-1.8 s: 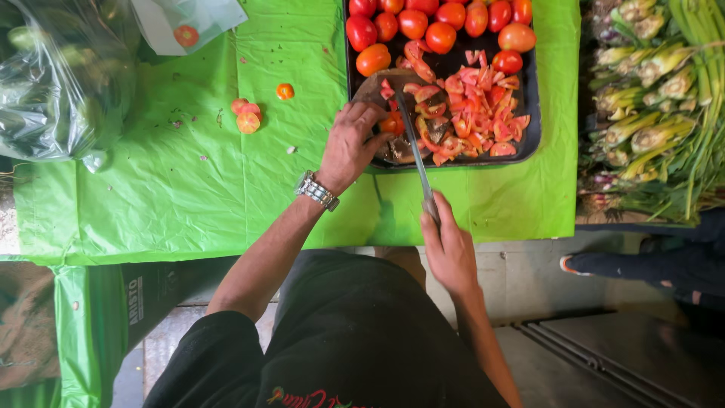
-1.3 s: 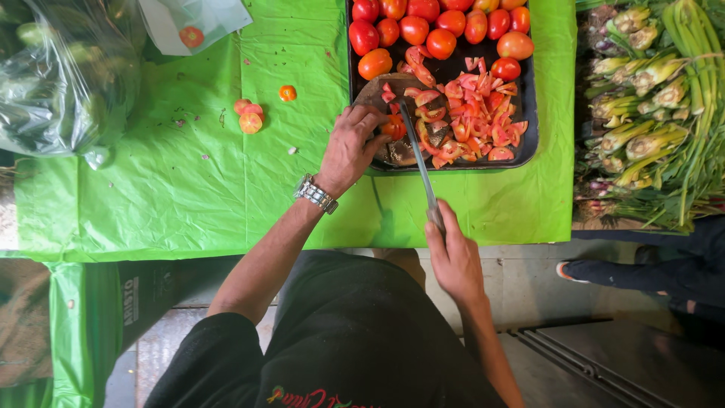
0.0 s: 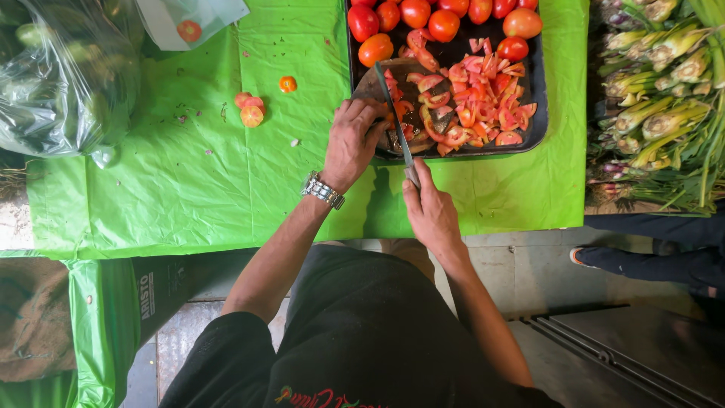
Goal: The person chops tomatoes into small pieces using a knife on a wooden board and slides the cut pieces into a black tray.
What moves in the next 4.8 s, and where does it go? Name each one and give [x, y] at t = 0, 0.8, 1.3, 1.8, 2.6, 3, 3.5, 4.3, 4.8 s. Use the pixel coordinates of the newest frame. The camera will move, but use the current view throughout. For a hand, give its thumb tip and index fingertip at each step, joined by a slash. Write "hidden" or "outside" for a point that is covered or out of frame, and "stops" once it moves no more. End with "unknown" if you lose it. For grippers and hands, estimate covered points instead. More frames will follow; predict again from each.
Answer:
kitchen knife: [400, 131] [440, 136] [510, 114] [477, 130] [416, 123] [423, 175] [400, 159] [418, 121] [412, 171]
red plum tomato: [443, 25] [443, 25] outside [437, 70] [399, 128] [398, 126] [381, 104] [407, 123] [408, 123]
left hand: [384, 126]/[383, 114] [374, 109]/[374, 93] [457, 29]/[482, 15] [436, 91]/[448, 50] [407, 141]/[411, 110] [404, 142]/[406, 110] [397, 125]/[391, 88] [409, 133]/[409, 111] [408, 135]/[425, 103]
right hand: [407, 184]/[417, 161] [446, 185]/[455, 164] [499, 185]/[511, 163] [472, 193]/[484, 173] [425, 184]/[434, 159] [430, 220]/[437, 197] [411, 205]/[418, 181] [424, 185]/[433, 162] [415, 205]/[425, 180]

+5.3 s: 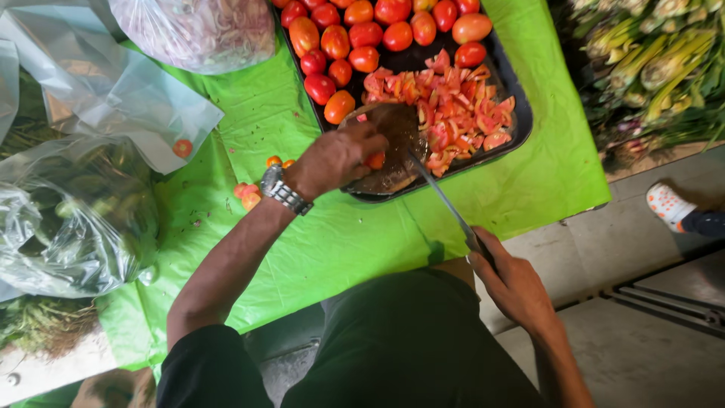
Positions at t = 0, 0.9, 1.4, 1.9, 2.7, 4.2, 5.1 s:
kitchen knife: [446, 204] [384, 149] [400, 185] [405, 191] [384, 153] [390, 186] [390, 193]
red plum tomato: [375, 158] [364, 148] [362, 145] [362, 148] [362, 146] [359, 148] [355, 150]
left hand: [367, 170]/[379, 149] [371, 166]/[358, 138] [370, 163]/[355, 139] [371, 162]/[355, 140] [371, 161]/[354, 140] [370, 163]/[350, 145] [364, 160]/[347, 142]
right hand: [472, 261]/[479, 238] [407, 204]/[413, 176] [416, 230]/[421, 204] [419, 233]/[425, 207] [410, 210]/[415, 183] [402, 220]/[404, 198] [403, 231]/[410, 205]

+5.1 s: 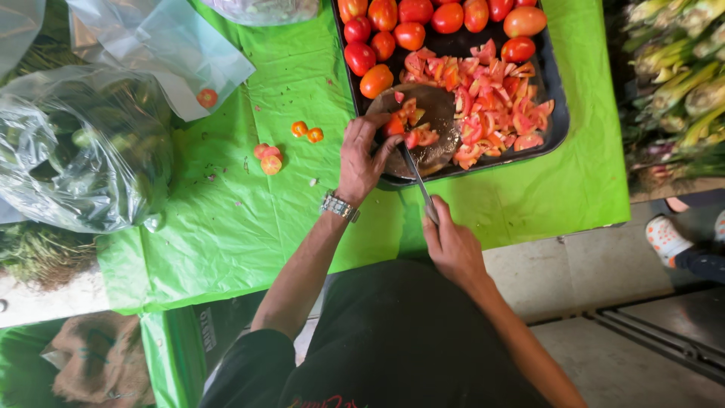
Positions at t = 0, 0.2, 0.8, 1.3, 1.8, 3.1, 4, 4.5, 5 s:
kitchen knife: [417, 176] [419, 148] [408, 147] [409, 154] [415, 135] [431, 168] [409, 143] [417, 149] [415, 157]
right hand: [425, 216]/[434, 191] [436, 213]/[445, 190] [421, 197]/[428, 175] [422, 200]/[424, 185] [431, 194]/[439, 170] [445, 224]/[452, 200] [425, 200]/[433, 178] [434, 204]/[442, 179] [430, 198]/[436, 170]

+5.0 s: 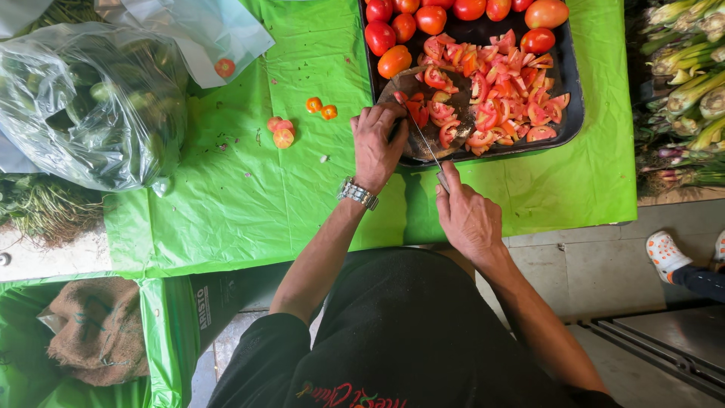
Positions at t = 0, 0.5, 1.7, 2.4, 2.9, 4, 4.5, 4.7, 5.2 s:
kitchen knife: [428, 147] [426, 131] [431, 146] [477, 109] [513, 114] [504, 170] [465, 132] [452, 123] [430, 127]
orange-red plum tomato: [546, 14] [546, 14] [546, 14] [546, 14] [546, 14] [560, 35] [427, 90] [390, 103] [391, 111]
left hand: [404, 123]/[404, 114] [404, 121]/[402, 113] [410, 121]/[406, 106] [361, 143]/[353, 127] [386, 125]/[382, 105] [558, 37]/[586, 18] [444, 112]/[422, 63] [405, 127]/[383, 82] [396, 134]/[389, 95]
right hand: [440, 190]/[448, 162] [440, 187]/[450, 164] [437, 195]/[449, 174] [486, 155]/[499, 145] [521, 165]/[533, 162] [524, 215]/[523, 206] [484, 183]/[485, 175] [472, 179]/[474, 171] [453, 182]/[460, 158]

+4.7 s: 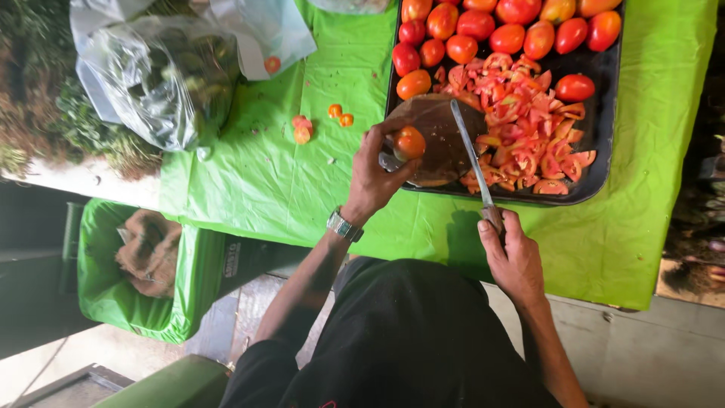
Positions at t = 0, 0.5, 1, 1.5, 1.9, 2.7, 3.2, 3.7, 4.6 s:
kitchen knife: [476, 165] [453, 166] [442, 164] [439, 161] [438, 167] [401, 161] [466, 163] [446, 157] [446, 200]
orange-red plum tomato: [408, 142] [414, 145] [415, 149] [415, 152] [417, 152] [352, 153] [424, 146] [426, 152] [430, 152]
left hand: [419, 165]/[404, 123] [417, 167]/[414, 132] [417, 170]/[420, 142] [416, 172]/[419, 143] [418, 171]/[419, 141] [366, 168]/[346, 140] [432, 165]/[426, 128] [431, 167]/[425, 138] [430, 169]/[433, 131]
right hand: [482, 224]/[490, 216] [462, 222]/[478, 201] [452, 215]/[463, 187] [450, 214]/[460, 186] [446, 211]/[455, 183] [425, 215]/[432, 185] [465, 224]/[482, 196] [450, 214]/[465, 187] [450, 237]/[461, 210]

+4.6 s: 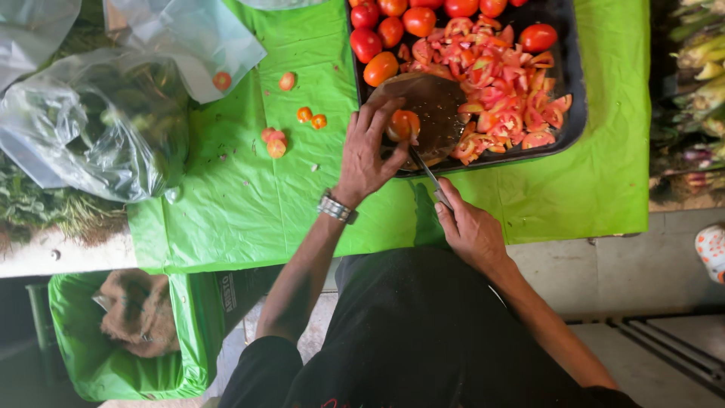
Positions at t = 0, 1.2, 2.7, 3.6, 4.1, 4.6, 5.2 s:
kitchen knife: [426, 170] [447, 161] [437, 112] [447, 158] [432, 117] stops
orange-red plum tomato: [403, 126] [398, 123] [419, 119] [415, 121] [415, 119] [415, 118] [412, 123]
right hand: [439, 206]/[443, 176] [461, 205]/[467, 174] [451, 169]/[459, 138] [455, 204]/[463, 175] [448, 176]/[455, 148] [445, 167]/[454, 138] [445, 176]/[453, 148]

